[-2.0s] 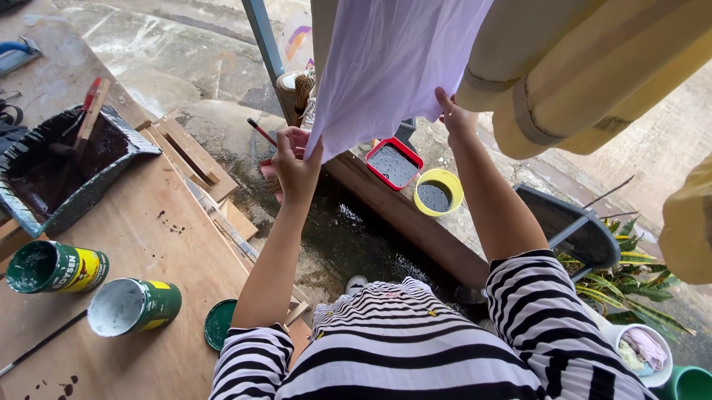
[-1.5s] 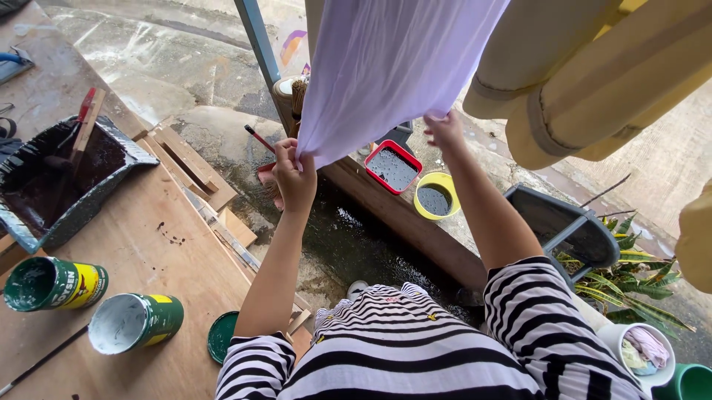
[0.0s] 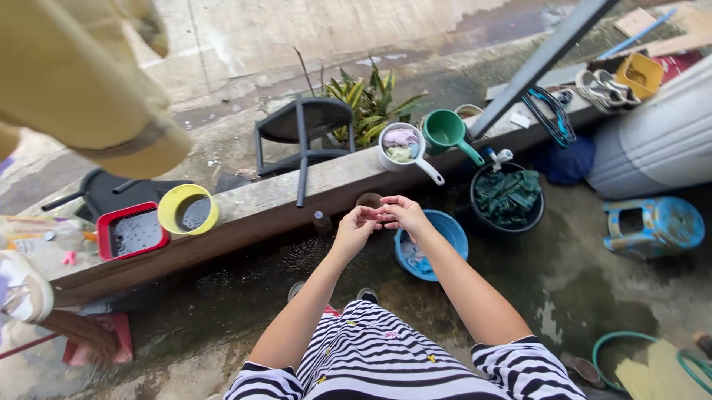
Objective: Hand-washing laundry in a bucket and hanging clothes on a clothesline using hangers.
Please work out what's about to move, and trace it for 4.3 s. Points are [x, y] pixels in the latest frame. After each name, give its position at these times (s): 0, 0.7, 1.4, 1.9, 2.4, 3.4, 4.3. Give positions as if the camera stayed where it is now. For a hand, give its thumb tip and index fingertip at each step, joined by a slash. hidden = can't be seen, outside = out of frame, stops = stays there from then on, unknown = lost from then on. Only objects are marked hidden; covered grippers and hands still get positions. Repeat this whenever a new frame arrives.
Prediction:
green plaid garment: [507, 196] [507, 196] [507, 196] [507, 196] [507, 196] [525, 185] [542, 182]
left hand: [373, 221]/[376, 214] [482, 235]/[488, 232] [571, 259]/[575, 258] [573, 244]/[575, 242] [574, 217]/[572, 215] [550, 187]/[532, 183] [586, 183]/[586, 171]
right hand: [384, 205]/[380, 201] [524, 243]/[519, 239] [620, 277]/[614, 272] [634, 247]/[627, 242] [596, 221]/[588, 218] [518, 213]/[518, 211] [549, 197]/[542, 191]

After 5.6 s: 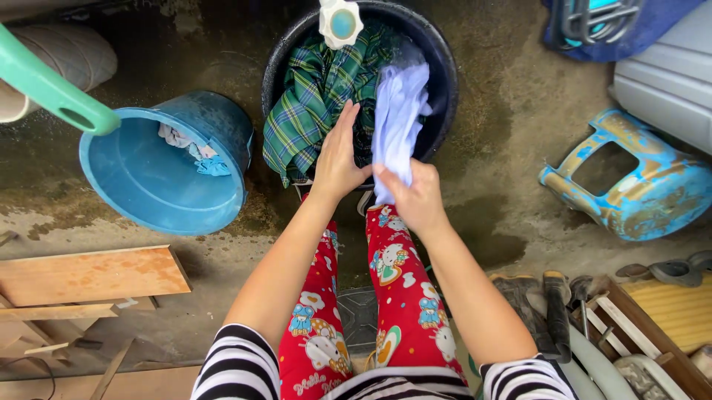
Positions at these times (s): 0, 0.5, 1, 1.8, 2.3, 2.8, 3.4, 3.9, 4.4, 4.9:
green plaid garment: [317, 102] [318, 141] stops
light periwinkle collared shirt with logo: [398, 124] [414, 189] [352, 192] [345, 167] [339, 132] [350, 143] [306, 174] [169, 190] hidden hidden
left hand: [373, 161]/[357, 105] [373, 159]/[371, 131] [351, 190]/[333, 131] [334, 122]/[335, 104] [321, 105]/[315, 90] [285, 141]/[288, 122] [179, 146]/[194, 145] outside unknown
right hand: [379, 168]/[378, 176] [491, 221]/[446, 170] [414, 103]/[339, 114] [330, 181]/[321, 152] [317, 163]/[333, 142] [392, 176]/[370, 151] [455, 168]/[379, 138] [470, 83]/[362, 82] unknown

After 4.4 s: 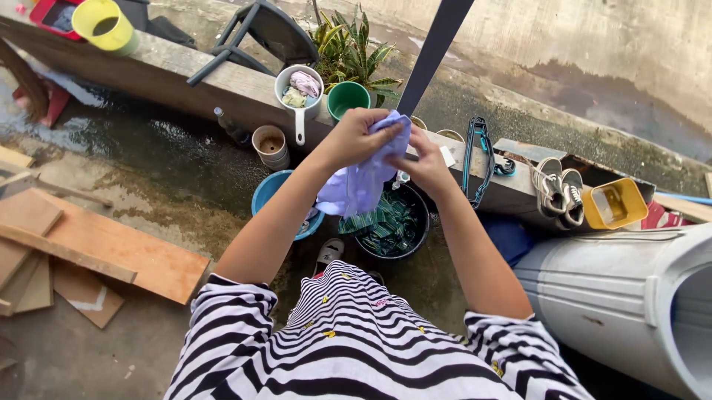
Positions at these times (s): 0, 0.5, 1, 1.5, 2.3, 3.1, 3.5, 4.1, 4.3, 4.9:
light periwinkle collared shirt with logo: [362, 172] [349, 157] [298, 168] [249, 158] [209, 194] [237, 176] [207, 176] [154, 181] [164, 183] [190, 142]
left hand: [398, 131]/[397, 132] [337, 156]/[333, 148] [264, 132]/[274, 133] [203, 112]/[227, 123] [210, 125]/[222, 122] [224, 153]/[230, 142] [120, 136]/[137, 152] [128, 131]/[123, 128] [145, 162]/[114, 155] [127, 141]/[142, 142]
right hand: [391, 158]/[404, 125] [351, 102]/[342, 101] [357, 105]/[354, 106] [284, 85]/[285, 89] [212, 147]/[201, 149] [202, 111]/[189, 116] [261, 125]/[263, 123] [144, 138]/[132, 120] [146, 141]/[125, 124] [211, 79]/[209, 58]

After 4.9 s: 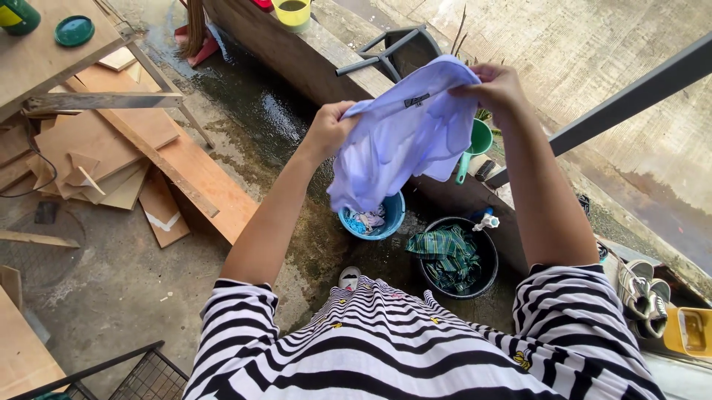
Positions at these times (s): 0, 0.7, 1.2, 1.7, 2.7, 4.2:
light periwinkle collared shirt with logo: [400, 133] [367, 154] [363, 167] [372, 145] [396, 160] [460, 192]
left hand: [360, 113]/[367, 117] [352, 93]/[349, 103] [376, 101]/[386, 88] [372, 154]/[353, 149] [334, 160]/[333, 160] [416, 158]/[427, 152]
right hand: [449, 92]/[453, 75] [374, 150]/[379, 143] [378, 144]/[391, 97] [379, 96]/[373, 93] [488, 76]/[478, 99] [532, 197]/[539, 194]

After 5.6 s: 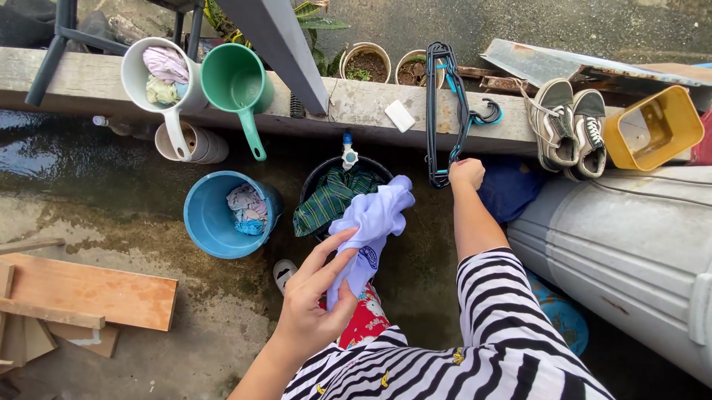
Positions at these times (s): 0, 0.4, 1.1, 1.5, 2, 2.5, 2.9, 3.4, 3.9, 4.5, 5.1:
light periwinkle collared shirt with logo: [369, 228] [310, 288] outside outside outside outside outside outside outside outside outside
black clothes hanger: [461, 117] [475, 139] outside hidden outside hidden hidden hidden hidden hidden outside
left hand: [346, 285]/[355, 248] [298, 337]/[299, 288] outside outside outside outside outside outside outside outside outside
right hand: [454, 163]/[458, 164] [489, 177]/[494, 177] [290, 373]/[301, 362] outside outside outside outside outside outside outside outside

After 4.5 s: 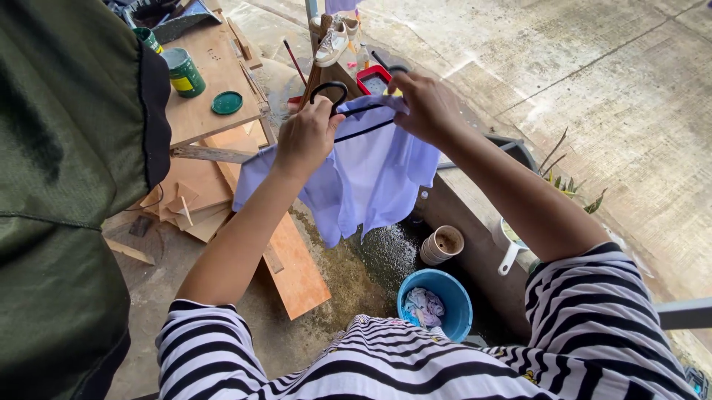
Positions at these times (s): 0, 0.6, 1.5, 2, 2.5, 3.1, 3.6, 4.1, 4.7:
light periwinkle collared shirt with logo: [358, 169] [360, 161] [358, 145] [362, 138] [389, 120] outside outside outside outside
black clothes hanger: [337, 113] [343, 118] [341, 81] [366, 66] [437, 17] outside outside outside hidden
left hand: [344, 113]/[327, 111] [350, 121]/[335, 117] [315, 93]/[319, 75] [305, 102]/[287, 97] [373, 59]/[359, 52] outside outside outside outside
right hand: [394, 112]/[393, 91] [374, 91]/[354, 93] [392, 89]/[381, 73] [413, 72]/[405, 54] [430, 31]/[444, 5] outside outside outside outside

